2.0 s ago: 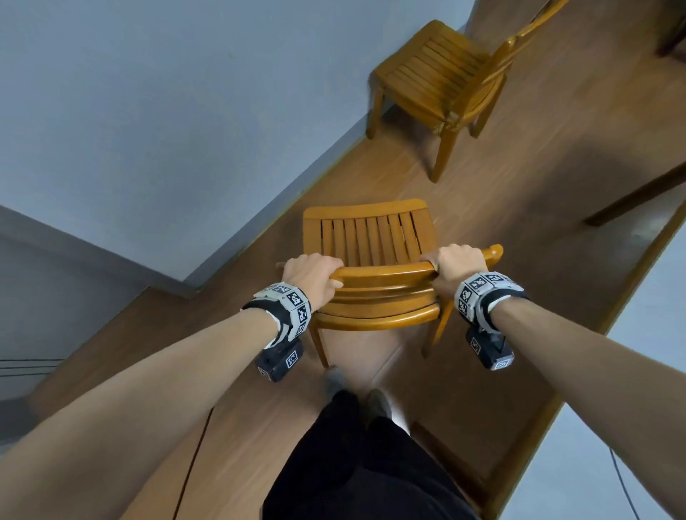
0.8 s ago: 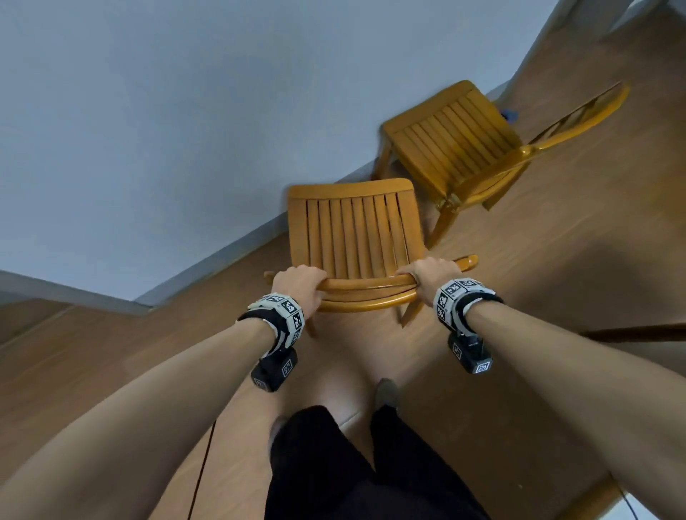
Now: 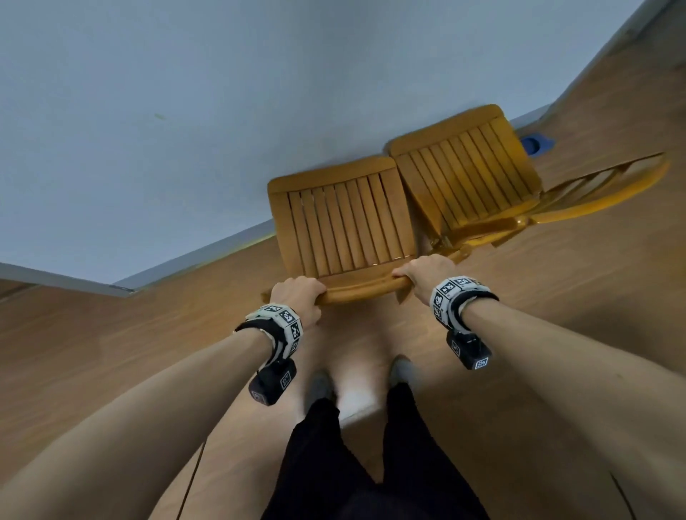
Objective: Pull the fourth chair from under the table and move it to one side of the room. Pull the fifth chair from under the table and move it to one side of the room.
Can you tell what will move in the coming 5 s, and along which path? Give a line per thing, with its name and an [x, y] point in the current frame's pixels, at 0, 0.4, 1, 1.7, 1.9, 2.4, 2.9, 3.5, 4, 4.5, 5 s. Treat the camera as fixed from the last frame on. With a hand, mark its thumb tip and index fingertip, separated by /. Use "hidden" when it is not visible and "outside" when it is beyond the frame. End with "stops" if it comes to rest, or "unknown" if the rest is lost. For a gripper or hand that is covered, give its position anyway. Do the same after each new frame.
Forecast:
yellow wooden slatted chair: [345, 231] [374, 222] [395, 227] [563, 199] [563, 199] hidden hidden hidden hidden hidden hidden
left hand: [315, 305]/[320, 306] [356, 303]/[361, 303] [413, 291]/[395, 277] outside outside outside outside outside outside unknown
right hand: [411, 284]/[396, 282] [441, 264]/[420, 254] [462, 277]/[448, 260] outside outside outside outside outside outside outside outside

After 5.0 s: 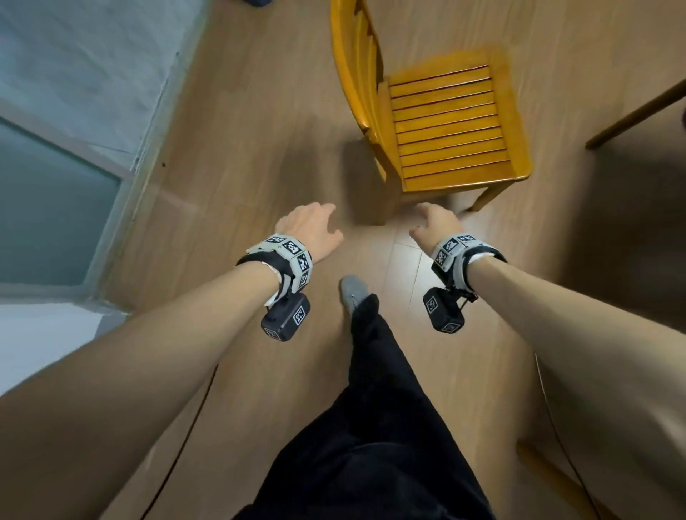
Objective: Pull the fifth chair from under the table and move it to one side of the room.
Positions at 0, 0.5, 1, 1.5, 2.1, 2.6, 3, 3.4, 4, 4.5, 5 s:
yellow wooden slatted chair: [437, 127] [436, 124] [439, 137] [463, 122] [527, 63] outside outside outside outside outside outside
left hand: [339, 231]/[333, 208] [311, 103]/[318, 69] [330, 45]/[356, 29] outside outside outside outside outside outside outside outside
right hand: [414, 229]/[418, 208] [347, 135]/[365, 130] [350, 113]/[355, 110] [423, 72]/[421, 71] outside outside outside outside outside outside outside

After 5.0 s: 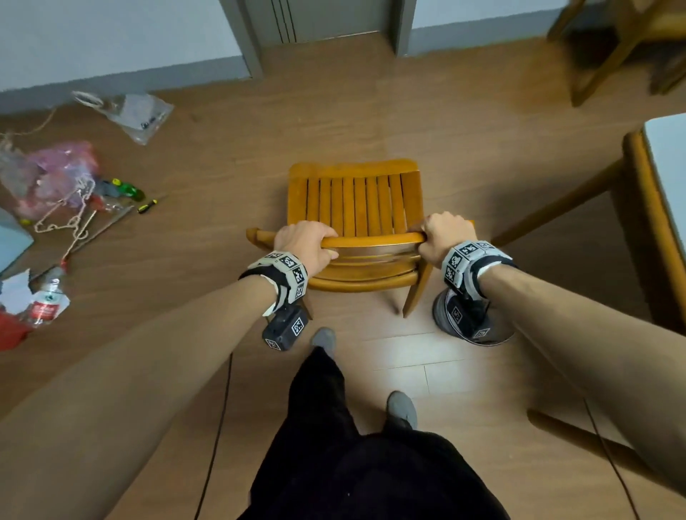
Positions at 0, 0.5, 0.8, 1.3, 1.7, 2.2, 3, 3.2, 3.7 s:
yellow wooden slatted chair: [356, 220] [380, 134] [426, 73] outside outside outside outside outside outside
left hand: [340, 249]/[338, 242] [356, 157]/[358, 153] [400, 92]/[400, 91] [463, 2]/[463, 4] outside outside outside outside outside
right hand: [421, 242]/[414, 238] [426, 175]/[418, 168] [465, 114]/[458, 109] [523, 30]/[514, 25] outside outside outside outside outside

